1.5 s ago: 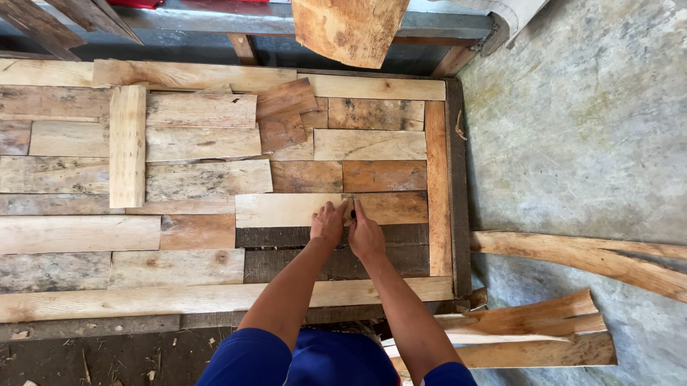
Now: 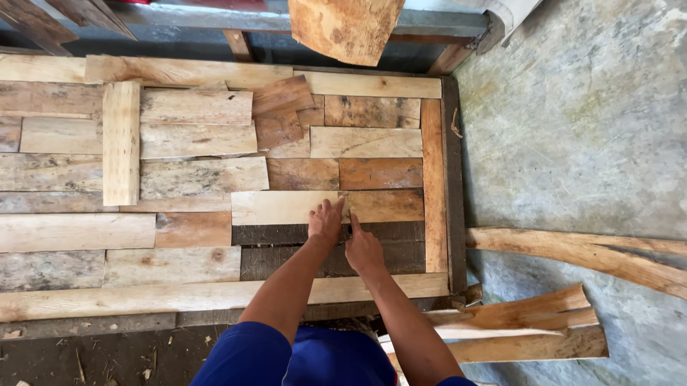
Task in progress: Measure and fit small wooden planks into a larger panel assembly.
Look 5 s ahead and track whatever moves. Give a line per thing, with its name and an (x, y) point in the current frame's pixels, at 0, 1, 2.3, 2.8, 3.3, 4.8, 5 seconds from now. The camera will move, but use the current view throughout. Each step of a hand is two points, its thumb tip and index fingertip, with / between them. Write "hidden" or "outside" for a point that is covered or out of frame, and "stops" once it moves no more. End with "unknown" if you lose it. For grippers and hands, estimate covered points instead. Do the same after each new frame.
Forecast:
red utility knife: (350, 224) (352, 220) (350, 210) (349, 215) (349, 225) (351, 250) (353, 251)
right hand: (350, 240)/(355, 212) (353, 238)/(360, 213) (350, 218)/(358, 195) (350, 226)/(356, 201) (349, 236)/(356, 210) (348, 257)/(359, 229) (351, 259)/(359, 233)

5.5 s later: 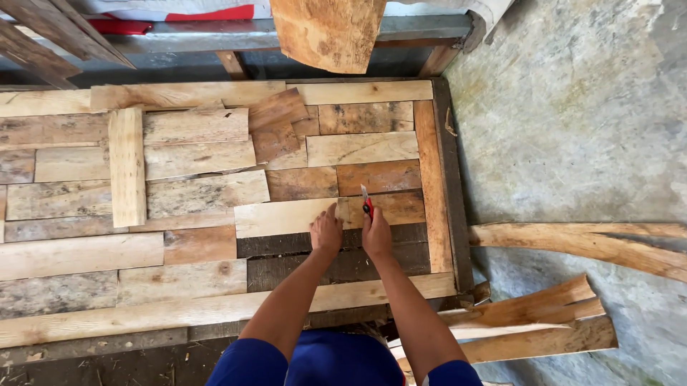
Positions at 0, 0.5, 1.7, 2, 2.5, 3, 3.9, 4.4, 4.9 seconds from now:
small brown wood offcut: (343, 212) (343, 211) (346, 203) (342, 204) (348, 229) (341, 249) (336, 257) hidden hidden
left hand: (340, 219)/(332, 203) (342, 219)/(334, 211) (349, 201)/(342, 199) (344, 202)/(339, 199) (345, 230)/(345, 226) (335, 251)/(336, 250) (327, 254)/(333, 242) (332, 254)/(332, 248) (332, 237)/(332, 221)

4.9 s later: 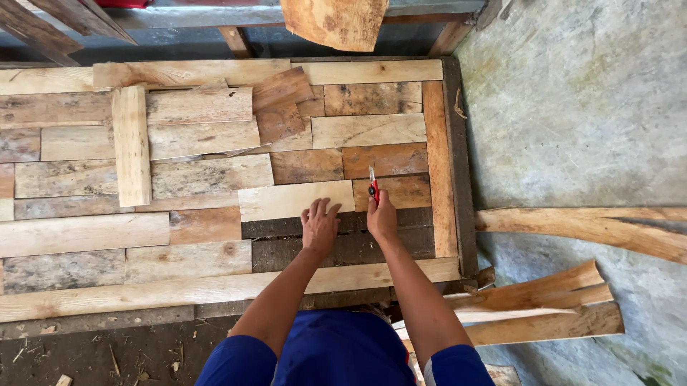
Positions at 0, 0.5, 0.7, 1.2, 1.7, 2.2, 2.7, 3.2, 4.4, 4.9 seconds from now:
red utility knife: (374, 187) (356, 193) (350, 195) (301, 207) (292, 211) (288, 214) (308, 207) (338, 211) (391, 202) (390, 202)
left hand: (337, 220)/(338, 204) (312, 216)/(310, 195) (298, 219)/(294, 197) (255, 214)/(236, 195) (247, 206)/(230, 184) (255, 220)/(237, 195) (271, 221)/(258, 198) (301, 227)/(296, 202) (359, 225)/(361, 200) (363, 227)/(369, 205)
right hand: (371, 195)/(376, 193) (355, 202)/(358, 196) (350, 205)/(353, 200) (304, 219)/(305, 201) (295, 221)/(296, 203) (291, 224)/(291, 207) (310, 219)/(310, 202) (340, 223)/(342, 206) (390, 212)/(397, 198) (389, 212)/(395, 197)

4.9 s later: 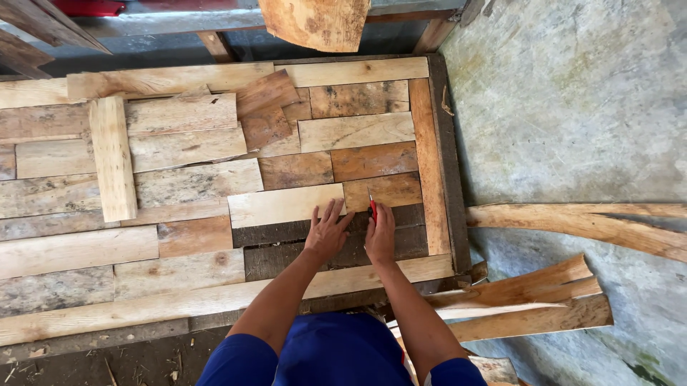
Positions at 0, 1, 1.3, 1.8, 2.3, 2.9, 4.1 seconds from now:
red utility knife: (372, 207) (372, 208) (371, 210) (366, 214) (329, 218) (274, 233) (251, 267)
left hand: (346, 233)/(352, 211) (347, 236)/(354, 215) (345, 237)/(351, 217) (307, 239)/(303, 237) (260, 249)/(256, 253) (228, 273)/(228, 256) (230, 274)/(227, 249)
right hand: (371, 217)/(377, 202) (370, 218)/(377, 202) (370, 218)/(377, 202) (363, 223)/(368, 207) (329, 229)/(331, 217) (272, 243)/(277, 232) (249, 278)/(254, 261)

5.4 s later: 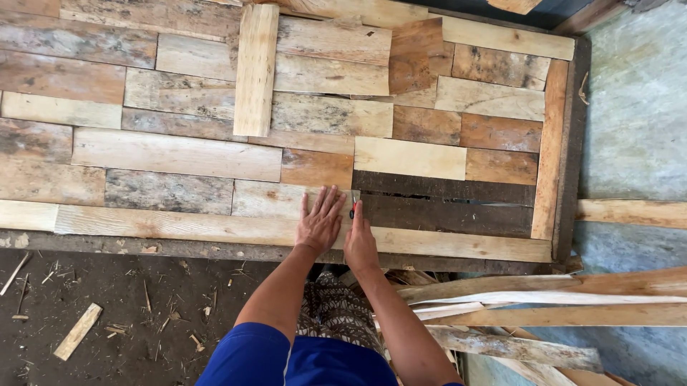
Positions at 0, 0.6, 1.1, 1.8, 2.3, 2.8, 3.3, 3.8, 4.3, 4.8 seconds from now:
red utility knife: (353, 212) (351, 213) (350, 214) (350, 217) (350, 221) (349, 233) (348, 242) (356, 239) (372, 195) (369, 193)
right hand: (350, 230)/(362, 201) (347, 230)/(361, 199) (346, 232)/(361, 201) (346, 235)/(360, 204) (347, 240)/(360, 209) (347, 251)/(360, 221) (347, 259)/(359, 228) (352, 261)/(364, 233) (367, 208)/(365, 205) (365, 207)/(364, 200)

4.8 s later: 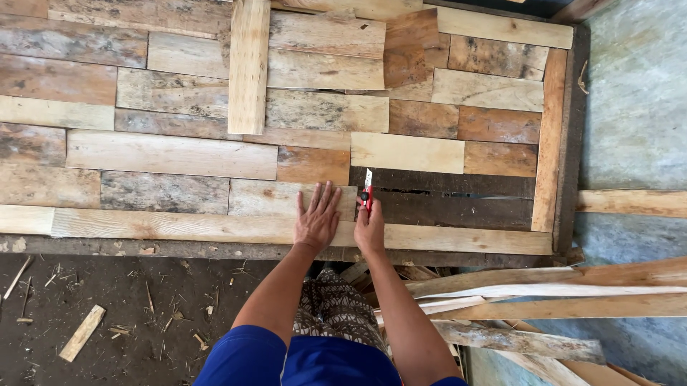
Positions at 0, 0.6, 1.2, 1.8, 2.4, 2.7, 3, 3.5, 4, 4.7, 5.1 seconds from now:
red utility knife: (367, 191) (353, 208) (350, 205) (348, 209) (348, 216) (348, 228) (348, 235) (351, 237) (356, 208) (352, 207) (351, 211)
right hand: (362, 205)/(362, 197) (353, 225)/(361, 198) (349, 220)/(358, 194) (346, 222)/(358, 195) (346, 232)/(357, 204) (346, 244)/(356, 215) (347, 250)/(356, 223) (353, 252)/(359, 227) (355, 226)/(364, 200) (351, 221)/(360, 196) (348, 227)/(359, 201)

